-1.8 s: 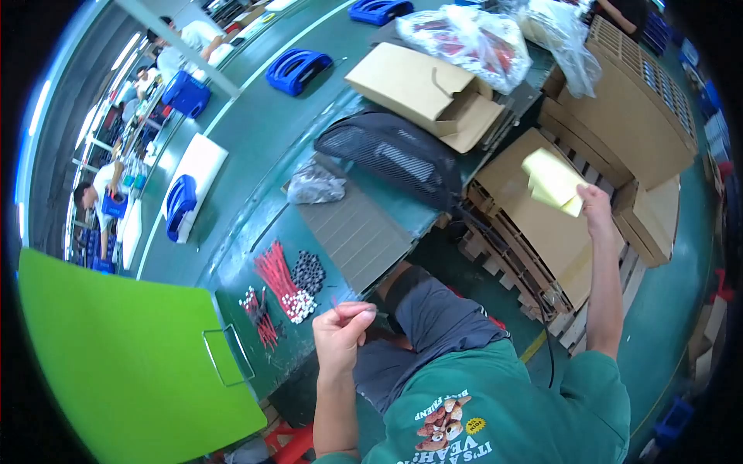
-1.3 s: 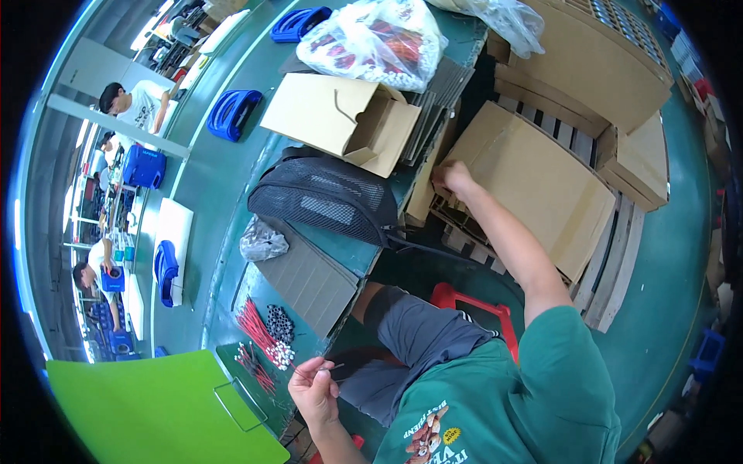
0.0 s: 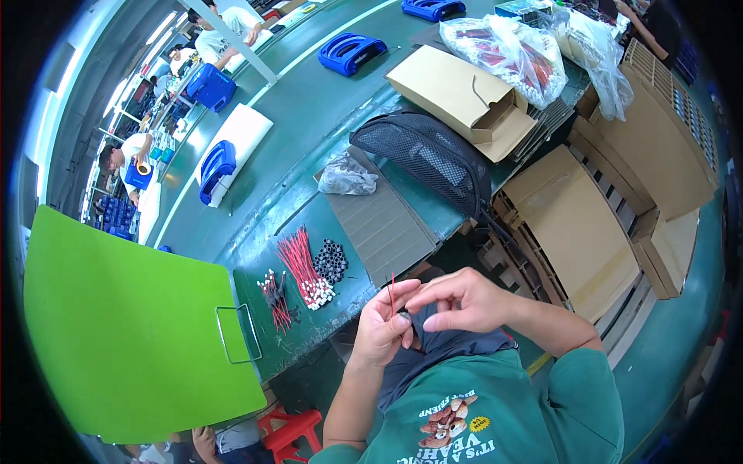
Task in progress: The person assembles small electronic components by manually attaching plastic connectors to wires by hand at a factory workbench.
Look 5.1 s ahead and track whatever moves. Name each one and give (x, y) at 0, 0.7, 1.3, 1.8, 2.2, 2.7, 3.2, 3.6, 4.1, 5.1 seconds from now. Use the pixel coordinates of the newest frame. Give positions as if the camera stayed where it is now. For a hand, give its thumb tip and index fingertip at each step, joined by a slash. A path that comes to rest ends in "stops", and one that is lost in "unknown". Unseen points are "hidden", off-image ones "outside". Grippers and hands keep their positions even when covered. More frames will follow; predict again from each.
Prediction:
red wire with white connector and black ring: (392, 299) (379, 310) (379, 308) (376, 308) (375, 307) (375, 306) (373, 315) (373, 313) (379, 326) (383, 325)
left hand: (407, 317)/(413, 281) (398, 320)/(402, 295) (389, 315)/(400, 302) (385, 314)/(397, 303) unknown
right hand: (430, 318)/(422, 310) (525, 162)/(524, 166) (513, 183)/(512, 187) (512, 181)/(511, 181) (520, 168)/(514, 174) (520, 208)/(515, 212) (417, 323)/(412, 310) (414, 316)/(417, 312) (416, 303)/(422, 303) (505, 210)/(496, 209)

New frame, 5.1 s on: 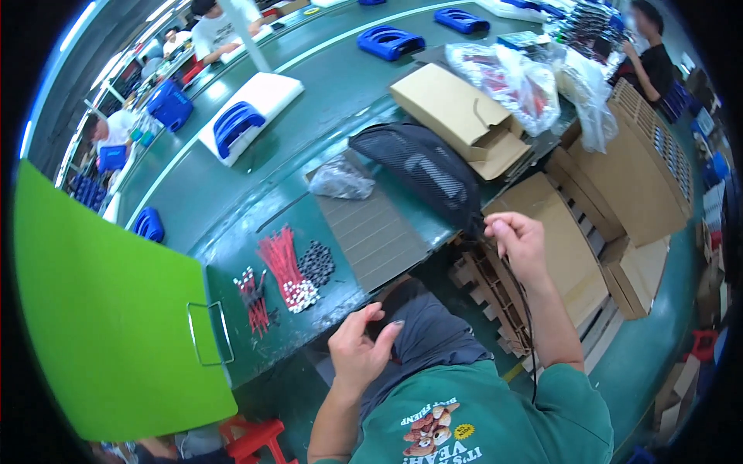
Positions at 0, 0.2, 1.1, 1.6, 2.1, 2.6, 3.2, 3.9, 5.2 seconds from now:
red wire with white connector and black ring: (374, 328) (366, 328) (350, 334) (353, 343) (360, 341) (355, 325) (355, 326) (360, 319) (327, 326)
left hand: (397, 324)/(378, 305) (395, 324)/(380, 306) (381, 334)/(361, 315) (376, 331)/(355, 312) (374, 327)/(351, 316) (390, 340)/(372, 306) (390, 342)/(375, 307) (372, 312)/(374, 311) (292, 372)/(350, 305)
right hand: (497, 222)/(488, 220) (517, 213)/(511, 213) (381, 336)/(384, 331) (386, 318)/(391, 322) (389, 311)/(396, 321) (392, 351)/(391, 340) (391, 349)/(398, 341) (422, 323)/(407, 309) (335, 360)/(319, 341)

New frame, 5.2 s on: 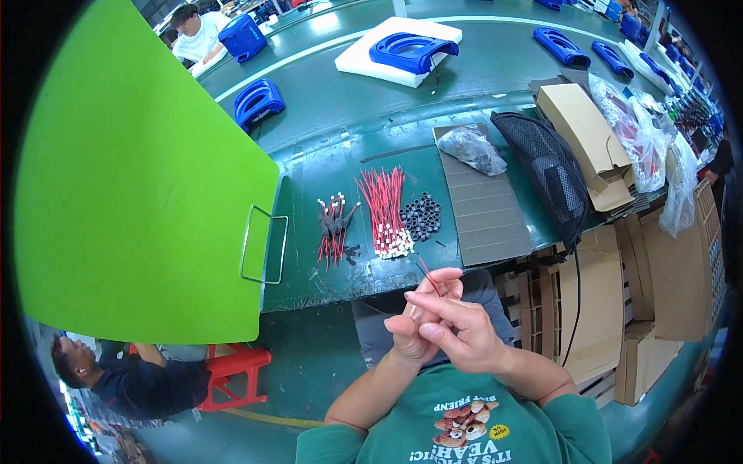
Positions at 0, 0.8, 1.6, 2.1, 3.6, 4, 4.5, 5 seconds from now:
red wire with white connector and black ring: (433, 284) (426, 292) (462, 292) (432, 286) (420, 283) (437, 278) (440, 302) (448, 300)
left hand: (381, 324)/(454, 271) (400, 272)/(439, 266) (445, 293)/(470, 301) (431, 297)/(445, 305) (416, 291)/(427, 289) (438, 282)/(450, 265) (448, 301)/(464, 303) (434, 305)/(442, 307)
right hand: (427, 323)/(418, 298) (453, 316)/(459, 301) (468, 282)/(459, 285) (508, 253)/(491, 267) (467, 318)/(470, 313) (478, 266)/(475, 252) (459, 280)/(453, 284) (468, 284)/(463, 278)

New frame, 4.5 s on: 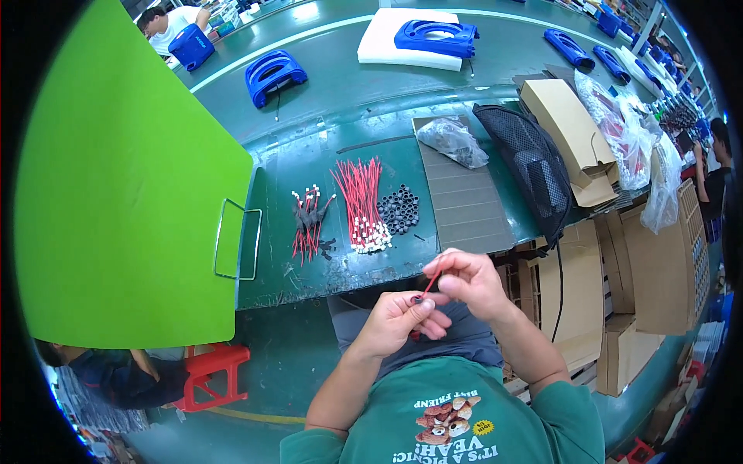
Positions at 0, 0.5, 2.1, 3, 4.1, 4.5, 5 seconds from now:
red wire with white connector and black ring: (419, 298) (427, 296) (445, 268) (427, 280) (423, 240) (420, 241) (429, 246)
left hand: (428, 297)/(444, 299) (413, 302)/(422, 304) (412, 290)/(419, 283) (441, 289)/(448, 279) (448, 245)/(444, 244) (446, 245)/(438, 238) (450, 249)/(448, 237)
right hand: (439, 276)/(433, 280) (448, 280)/(443, 274) (471, 278)/(465, 279) (449, 295)/(448, 288) (466, 249)/(466, 241) (469, 247)/(470, 239) (460, 247)/(459, 239)

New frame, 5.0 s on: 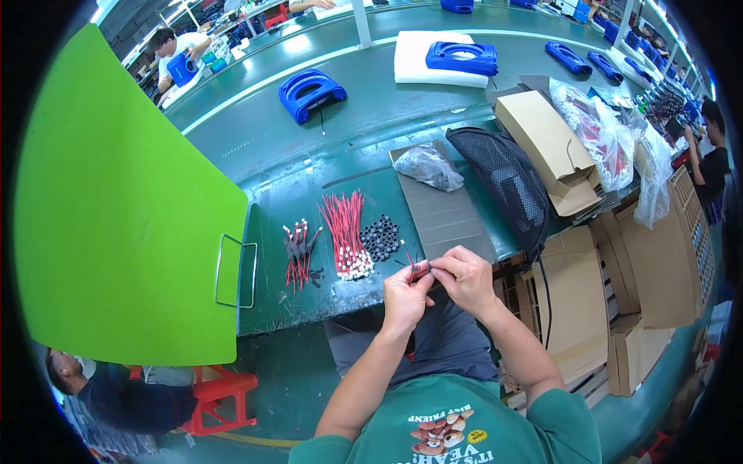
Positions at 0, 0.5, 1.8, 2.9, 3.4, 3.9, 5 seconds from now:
red wire with white connector and black ring: (412, 269) (414, 268) (411, 281) (389, 294) (393, 292) (387, 298) (420, 321)
dark gray foam tape strip: (437, 264) (440, 265) (429, 295) (422, 292) (420, 299) (418, 300) (423, 330)
left hand: (433, 271)/(431, 260) (433, 272)/(431, 260) (407, 298)/(411, 283) (401, 298)/(421, 296) (395, 303)/(405, 299) (391, 300)/(396, 292) (410, 335)/(413, 327)
right hand: (440, 268)/(438, 261) (443, 270)/(443, 267) (501, 306)/(464, 278) (498, 307)/(454, 283) (489, 329)/(451, 292) (489, 332)/(450, 294) (445, 307)/(436, 279)

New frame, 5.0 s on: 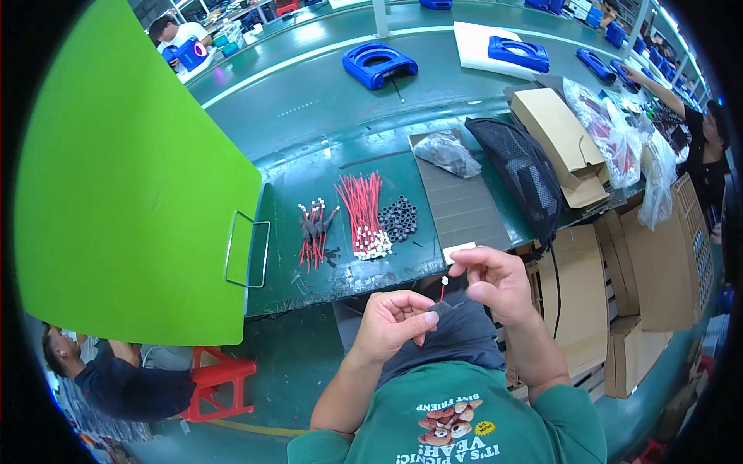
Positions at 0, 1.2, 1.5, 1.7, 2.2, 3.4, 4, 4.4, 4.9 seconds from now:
red wire with white connector and black ring: (441, 299) (440, 288) (426, 281) (423, 275) (438, 283) (437, 291) (438, 295) (432, 293) (412, 299)
dark gray foam tape strip: (445, 309) (443, 296) (439, 290) (440, 289) (437, 291) (438, 296) (436, 300) (431, 296) hidden
left hand: (432, 313)/(435, 305) (442, 307)/(438, 292) (429, 293)/(429, 277) (429, 289)/(425, 275) (430, 289)/(439, 287) (427, 295)/(445, 308) (418, 296)/(439, 317) (410, 287)/(434, 297) (409, 305)/(418, 310)
right hand: (469, 284)/(461, 256) (444, 275)/(443, 251) (457, 304)/(455, 279) (453, 296)/(454, 275) (451, 285)/(451, 277) (445, 287)/(444, 260) (449, 293)/(434, 290) (440, 293)/(440, 294) (412, 301)/(407, 293)

